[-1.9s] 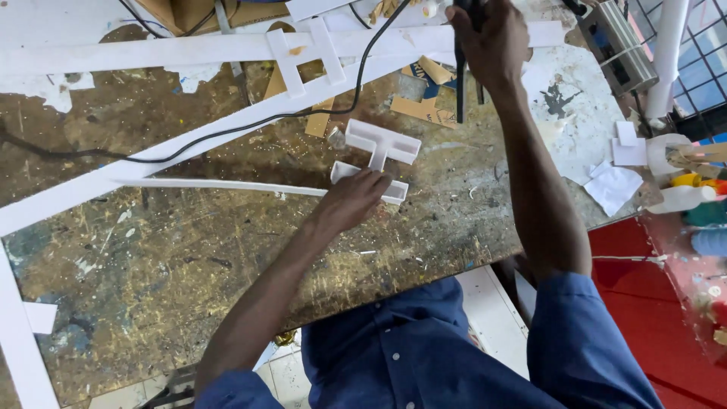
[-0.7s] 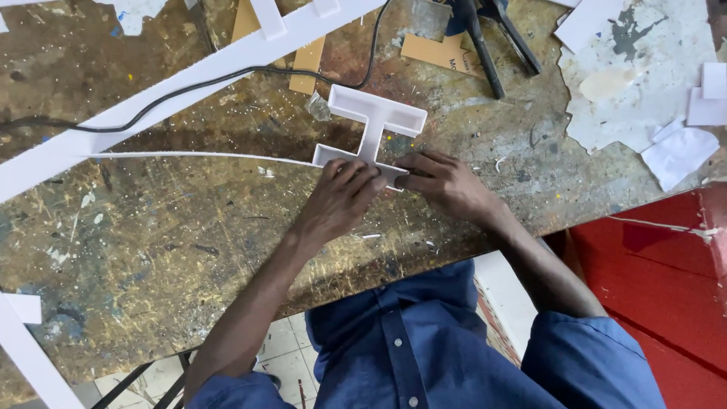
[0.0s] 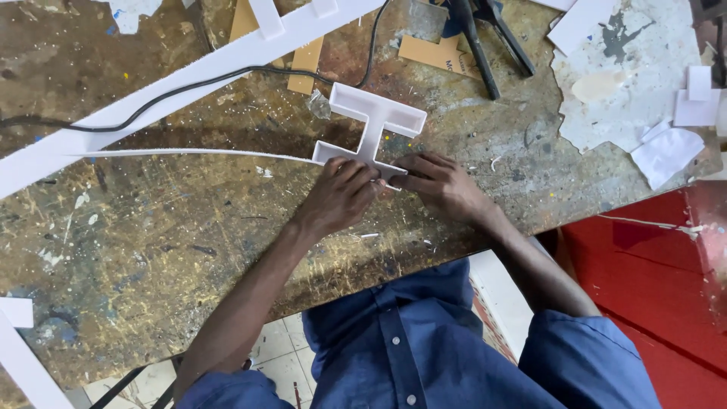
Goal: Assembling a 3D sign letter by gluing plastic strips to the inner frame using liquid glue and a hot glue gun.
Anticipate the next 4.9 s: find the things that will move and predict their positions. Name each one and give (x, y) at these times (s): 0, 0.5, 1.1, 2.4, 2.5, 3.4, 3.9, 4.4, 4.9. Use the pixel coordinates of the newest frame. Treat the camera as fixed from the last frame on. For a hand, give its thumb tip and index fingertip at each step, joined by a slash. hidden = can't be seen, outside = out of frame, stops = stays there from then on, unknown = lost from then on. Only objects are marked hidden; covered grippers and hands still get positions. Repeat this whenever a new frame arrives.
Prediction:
long thin white plastic strip: (214, 151) (210, 151) (210, 150) (221, 135) (220, 134) (219, 131) (214, 136) (209, 138) (210, 127)
small translucent glue bottle: (598, 87) (598, 87) (595, 75) (417, 147) (412, 150) (402, 149) (398, 144) (400, 139) (382, 131)
left hand: (370, 191)/(374, 190) (365, 191)/(371, 191) (356, 198)/(373, 186) (371, 185)/(373, 183) (371, 186)/(373, 184) (370, 173)/(369, 175) (367, 178)/(368, 176) (352, 184)/(348, 179) (342, 160)/(350, 170)
right hand: (411, 179)/(391, 185) (528, 127)/(555, 106) (570, 69)/(606, 44) (406, 170)/(414, 141) (398, 171)/(405, 144) (390, 162)/(396, 139) (381, 163)/(389, 133) (385, 156)/(391, 129) (371, 146)/(372, 122)

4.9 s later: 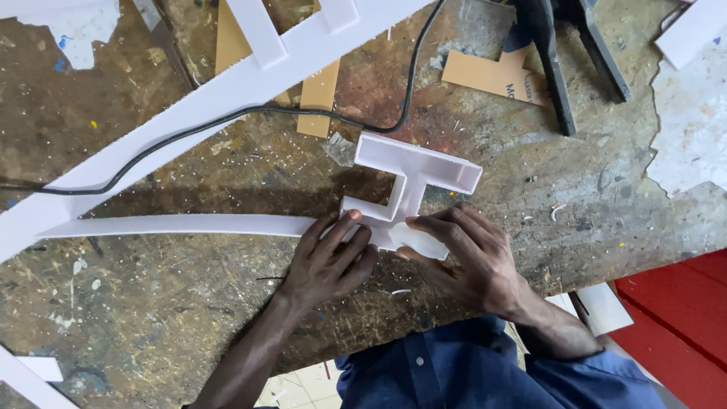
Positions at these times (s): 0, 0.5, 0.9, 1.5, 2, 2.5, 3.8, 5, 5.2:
white H-shaped sign letter: (408, 197) (408, 199) (407, 195) (406, 190) (408, 197) (408, 197) (411, 200) (428, 207) (426, 207)
long thin white plastic strip: (199, 223) (202, 227) (197, 233) (205, 233) (198, 230) (203, 232) (193, 235) (214, 255) (218, 258)
small translucent glue bottle: (419, 241) (482, 246) (574, 215) (586, 186) stops
left hand: (365, 241)/(374, 250) (368, 242)/(373, 251) (369, 233)/(368, 242) (360, 235)/(370, 232) (361, 234)/(372, 234) (365, 239)/(377, 241) (342, 225)/(362, 227) (381, 254)/(378, 255) (384, 256)/(378, 258)
right hand: (403, 243)/(405, 222) (466, 251)/(486, 225) (558, 218)/(580, 192) (535, 244)/(535, 246) (426, 252)/(428, 252) (427, 250)/(428, 253) (417, 254)/(409, 246) (446, 257)/(434, 254) (448, 253)/(436, 250)

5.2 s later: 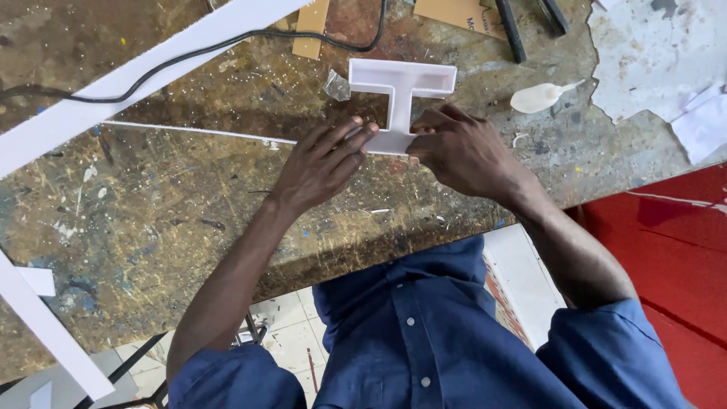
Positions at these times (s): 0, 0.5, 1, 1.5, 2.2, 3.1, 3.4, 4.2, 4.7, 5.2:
long thin white plastic strip: (218, 133) (220, 135) (219, 131) (222, 120) (218, 114) (214, 122) stops
small translucent glue bottle: (537, 98) (537, 98) (480, 118) (425, 122) (399, 126) (388, 134) (383, 134) (426, 137) (398, 150) (393, 148)
left hand: (363, 153)/(358, 157) (360, 150)/(357, 154) (350, 154)/(362, 150) (355, 155)/(365, 155) (366, 151)/(361, 157) (363, 156)/(361, 158) (360, 157)/(361, 160) (353, 158)/(358, 155) (338, 157)/(332, 116) (341, 155)/(340, 118)
right hand: (420, 159)/(410, 156) (533, 116)/(571, 105) (477, 126)/(488, 90) (418, 128)/(417, 91) (391, 134)/(395, 103) (384, 140)/(387, 110) (380, 140)/(381, 112) (424, 138)/(434, 116) (398, 159)/(415, 138) (389, 153)/(405, 136)

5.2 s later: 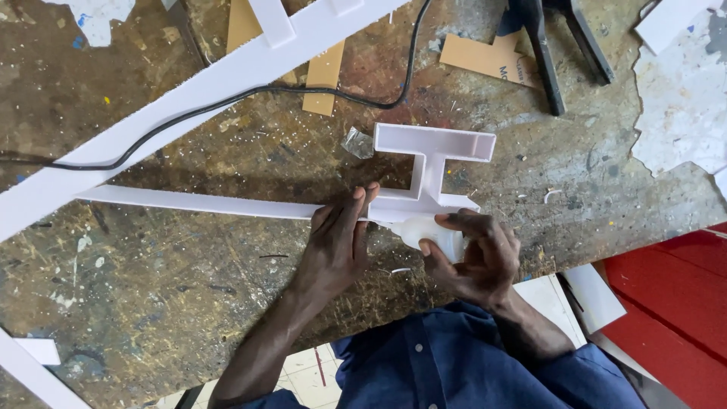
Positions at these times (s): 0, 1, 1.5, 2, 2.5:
white H-shaped sign letter: (428, 177) (435, 170) (432, 177) (414, 162) (448, 174)
long thin white plastic strip: (218, 204) (227, 184) (233, 206) (237, 269) (288, 316)
small translucent glue bottle: (429, 235) (448, 210) (601, 194) (604, 149) (625, 177)
left hand: (363, 221)/(363, 188) (368, 215)/(384, 184) (354, 221)/(392, 185) (378, 223)/(386, 185) (418, 235)/(412, 185)
right hand: (424, 240)/(442, 219) (449, 221)/(463, 196) (577, 209)/(599, 175) (586, 158)/(633, 148) (447, 190)/(474, 132)

